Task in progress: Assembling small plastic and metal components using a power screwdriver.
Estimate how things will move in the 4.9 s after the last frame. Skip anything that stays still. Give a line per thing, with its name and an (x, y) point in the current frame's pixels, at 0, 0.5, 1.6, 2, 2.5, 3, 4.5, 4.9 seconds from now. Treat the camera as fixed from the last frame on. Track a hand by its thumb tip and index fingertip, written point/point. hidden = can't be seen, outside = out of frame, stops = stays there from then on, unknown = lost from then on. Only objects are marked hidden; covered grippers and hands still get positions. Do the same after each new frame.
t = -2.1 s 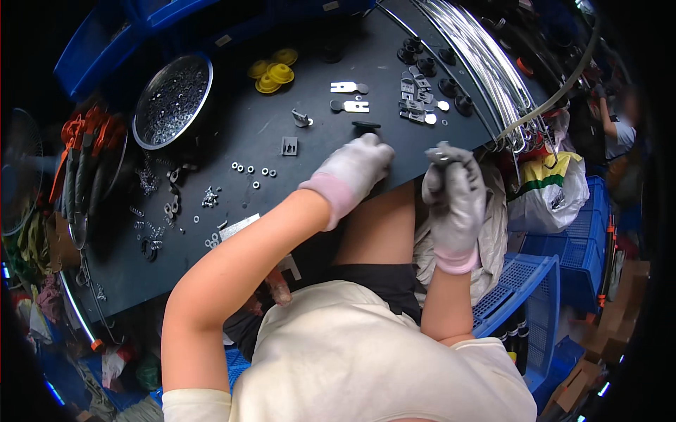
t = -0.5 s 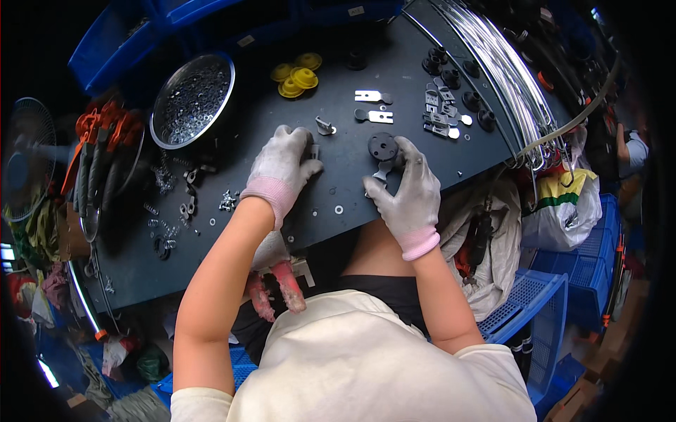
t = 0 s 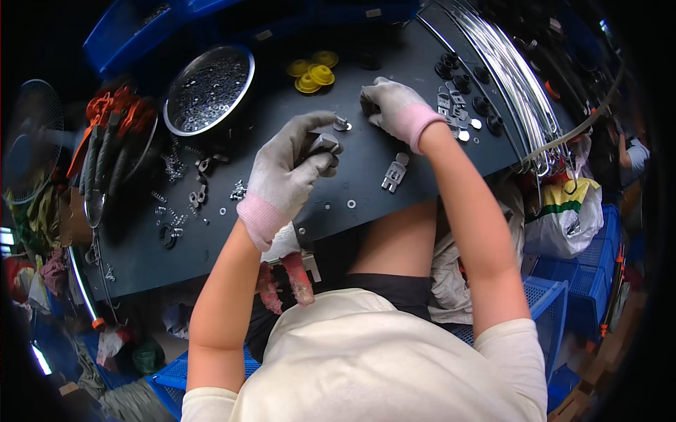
gray plastic bracket: (324, 145) (309, 158) (347, 184) (444, 145) (442, 145) (439, 145) hidden hidden
slotted metal plate with round gray tip: (369, 108) (350, 134) (364, 185) (457, 141) (456, 141) (455, 142) hidden hidden
gray plastic bracket: (341, 123) (341, 123) (341, 123) (347, 123) (330, 117) (324, 154) hidden hidden
slotted metal plate with round gray tip: (385, 96) (385, 96) (385, 96) (385, 96) (380, 82) (350, 154) hidden hidden
left hand: (325, 158)/(332, 130) (308, 163)/(313, 131) (371, 195)/(360, 150) (344, 128)/(351, 118) (325, 114)/(326, 109) (322, 148)/(318, 139) (83, 162)/(75, 158) (98, 134)/(90, 132)
right hand: (376, 113)/(372, 98) (396, 121)/(386, 107) (348, 198)/(365, 173) (460, 131)/(461, 126) (391, 83)/(393, 84) (369, 169)/(373, 153) (437, 160)/(448, 138) (422, 240)/(430, 216)

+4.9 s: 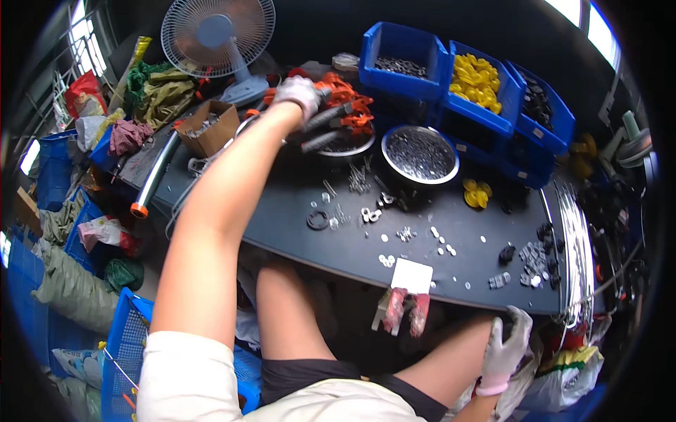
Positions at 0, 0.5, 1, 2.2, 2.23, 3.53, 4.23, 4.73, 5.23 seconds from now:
gray plastic bracket: (495, 282) (495, 282) (495, 282) (495, 282) (495, 282) (420, 291) (393, 287) (341, 305) (378, 288)
slotted metal plate with round gray tip: (505, 277) (505, 277) (505, 277) (505, 277) (505, 277) (409, 308) (389, 304) (333, 318) hidden
orange and gray tool handle: (317, 98) (370, 322) (337, 340) (372, 262) (377, 263) (394, 256) (386, 258) (340, 272) (369, 260)
small metal coil spring: hidden hidden hidden (388, 281) (392, 282) (405, 278) hidden hidden hidden
left hand: (316, 100)/(308, 92) (337, 371)/(359, 338) (302, 345)/(339, 327) (375, 287)/(377, 267) (380, 288)/(381, 268) (395, 281)/(394, 271) (389, 284)/(387, 269) (356, 320)/(347, 292) (371, 296)/(375, 272)
right hand: (499, 325)/(511, 311) (367, 370)/(358, 336) (360, 373)/(352, 343) (392, 288)/(395, 281) (396, 288)/(399, 283) (421, 298)/(414, 295) (402, 285)/(396, 291) (406, 201)/(413, 192) (407, 257)/(400, 244)

